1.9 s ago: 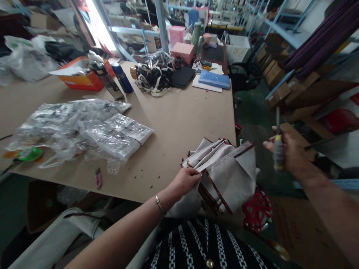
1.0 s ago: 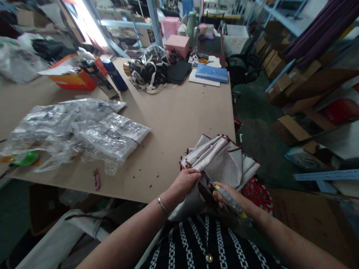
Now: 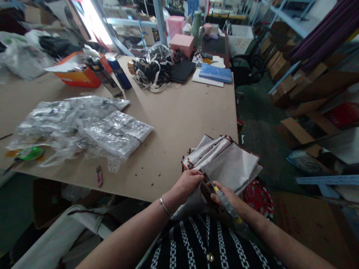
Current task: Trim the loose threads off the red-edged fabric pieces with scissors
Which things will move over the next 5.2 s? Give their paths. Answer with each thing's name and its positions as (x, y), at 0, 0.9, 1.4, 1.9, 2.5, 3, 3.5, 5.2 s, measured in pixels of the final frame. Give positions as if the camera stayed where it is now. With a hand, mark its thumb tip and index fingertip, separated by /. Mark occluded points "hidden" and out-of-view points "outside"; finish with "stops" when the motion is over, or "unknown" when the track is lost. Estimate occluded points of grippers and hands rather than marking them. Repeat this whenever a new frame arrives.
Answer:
yellow-handled scissors: (217, 190) (217, 191) (230, 155) (249, 149) (265, 144) (223, 202) (212, 189) (260, 153)
red-edged grey fabric piece: (192, 204) (192, 205) (205, 194) (281, 203) (230, 170) (224, 166) (223, 164) hidden
red-edged grey fabric piece: hidden hidden hidden hidden (184, 208) (185, 206) (185, 204) (225, 166)
left hand: (206, 178)/(205, 180) (205, 181)/(204, 183) (196, 187)/(195, 168) (204, 215)/(210, 208) (203, 181)/(201, 187) (201, 178)/(200, 182) (200, 179)/(202, 182) (203, 174)/(202, 179)
right hand: (209, 196)/(206, 187) (210, 195)/(207, 189) (214, 166)/(211, 148) unknown

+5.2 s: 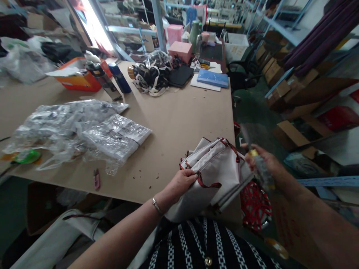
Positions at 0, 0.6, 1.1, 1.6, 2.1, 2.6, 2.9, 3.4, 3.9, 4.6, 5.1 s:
yellow-handled scissors: (254, 155) (217, 196) (212, 194) (212, 179) (227, 174) (239, 169) (220, 205) (216, 201) (211, 196) (210, 182) (254, 156)
red-edged grey fabric piece: (222, 168) (231, 169) (229, 169) (235, 167) (235, 167) hidden hidden hidden hidden hidden hidden
red-edged grey fabric piece: (192, 202) (188, 205) (187, 205) (191, 207) (251, 186) (227, 179) (231, 175) (230, 174) (231, 174) (238, 172) (238, 172)
red-edged grey fabric piece: hidden hidden hidden hidden hidden (185, 208) (185, 205) (182, 207) (183, 208) (186, 218) (268, 187)
left hand: (200, 176)/(200, 181) (202, 180)/(200, 184) (201, 181)/(200, 186) (203, 189)/(203, 189) (184, 211)/(188, 213) (201, 182)/(199, 183) (200, 182)/(197, 182) (198, 180)/(196, 181) (199, 183)/(198, 184) (201, 191)/(201, 188) (198, 211)/(199, 218)
right hand: (243, 159)/(242, 148) (213, 202)/(208, 200) (206, 199)/(202, 195) (207, 187)/(199, 173) unknown

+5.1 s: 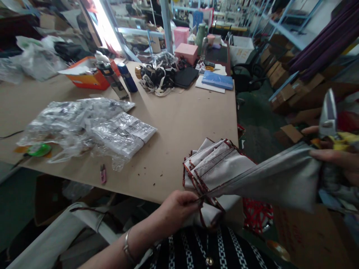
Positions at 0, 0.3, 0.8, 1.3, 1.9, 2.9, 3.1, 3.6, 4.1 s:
yellow-handled scissors: (259, 155) (278, 145) (227, 204) (222, 200) (217, 193) (218, 185) (223, 175) (258, 159) (297, 141)
red-edged grey fabric piece: (275, 182) (243, 176) (242, 175) (242, 174) (238, 170) (239, 164) stops
red-edged grey fabric piece: hidden (195, 208) (193, 206) (194, 206) (194, 202) (194, 197) (199, 192) (248, 183) (251, 177)
left hand: (203, 206)/(204, 214) (212, 183)/(212, 187) (207, 181)/(206, 184) (206, 183)/(206, 186) (206, 180)/(206, 183) (204, 175)/(204, 178) (213, 174)/(211, 180) (185, 193)/(188, 198) (205, 186)/(205, 191)

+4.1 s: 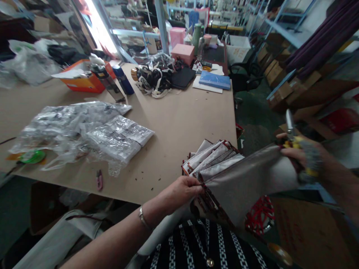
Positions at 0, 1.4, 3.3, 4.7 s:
yellow-handled scissors: (296, 143) (215, 198) (278, 147) (217, 200)
red-edged grey fabric piece: (250, 182) (233, 174) hidden hidden
red-edged grey fabric piece: (168, 226) (178, 215) (230, 182) (232, 174)
red-edged grey fabric piece: hidden hidden (193, 207) (168, 199)
left hand: (203, 191)/(203, 196) (201, 187)/(201, 189) (201, 181)/(204, 182) (195, 189)/(198, 188)
right hand: (277, 142)/(276, 137) (209, 202)/(206, 202) (271, 146)/(274, 136) (211, 206)/(207, 201)

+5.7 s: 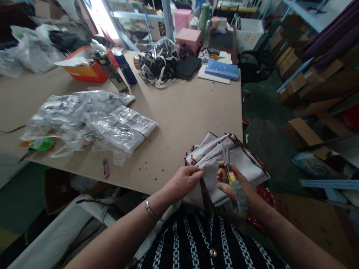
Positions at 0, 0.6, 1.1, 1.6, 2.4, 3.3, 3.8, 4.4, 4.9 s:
yellow-handled scissors: (232, 177) (244, 137) (331, 113) (256, 173) (230, 200) (229, 192) (233, 163) (284, 136) (226, 196)
red-edged grey fabric piece: (196, 193) (224, 183) (265, 169) (229, 170) (235, 169) (235, 167) (235, 167) hidden hidden
red-edged grey fabric piece: hidden hidden hidden (203, 196) (207, 200) (205, 198) (213, 190) (239, 168) (232, 163)
red-edged grey fabric piece: hidden hidden hidden hidden hidden hidden hidden (196, 196) (189, 198)
left hand: (204, 174)/(207, 179) (180, 177)/(180, 171) (200, 200)/(201, 196) (211, 177)/(211, 180) (209, 181)/(210, 182) (207, 181)/(205, 183) (199, 194)/(199, 193) (202, 182)/(201, 187) (204, 173)/(203, 176)
right hand: (217, 185)/(218, 167) (225, 148)/(224, 128) (284, 129)/(285, 108) (247, 178)/(241, 167) (225, 207)/(215, 201) (223, 200)/(217, 187) (221, 175)/(215, 159) (268, 140)/(270, 129) (220, 203)/(214, 197)

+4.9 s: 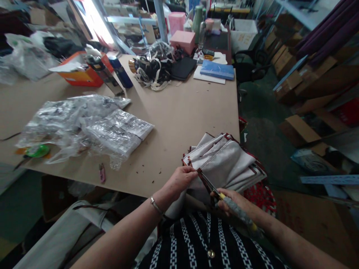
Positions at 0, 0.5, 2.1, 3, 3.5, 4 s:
yellow-handled scissors: (222, 197) (214, 192) (271, 129) (216, 194) (216, 194) (229, 185)
red-edged grey fabric piece: (185, 200) (186, 199) (233, 161) (229, 162) (228, 162) (230, 159)
left hand: (200, 174)/(199, 177) (201, 177)/(202, 179) (201, 181)/(204, 183) (201, 180)/(202, 184) (200, 181)/(201, 183) (199, 181)/(204, 183)
right hand: (216, 204)/(211, 198) (207, 197)/(204, 193) (253, 136)/(262, 123) (210, 203)/(204, 192) (210, 202)/(204, 197) (216, 192)/(215, 176)

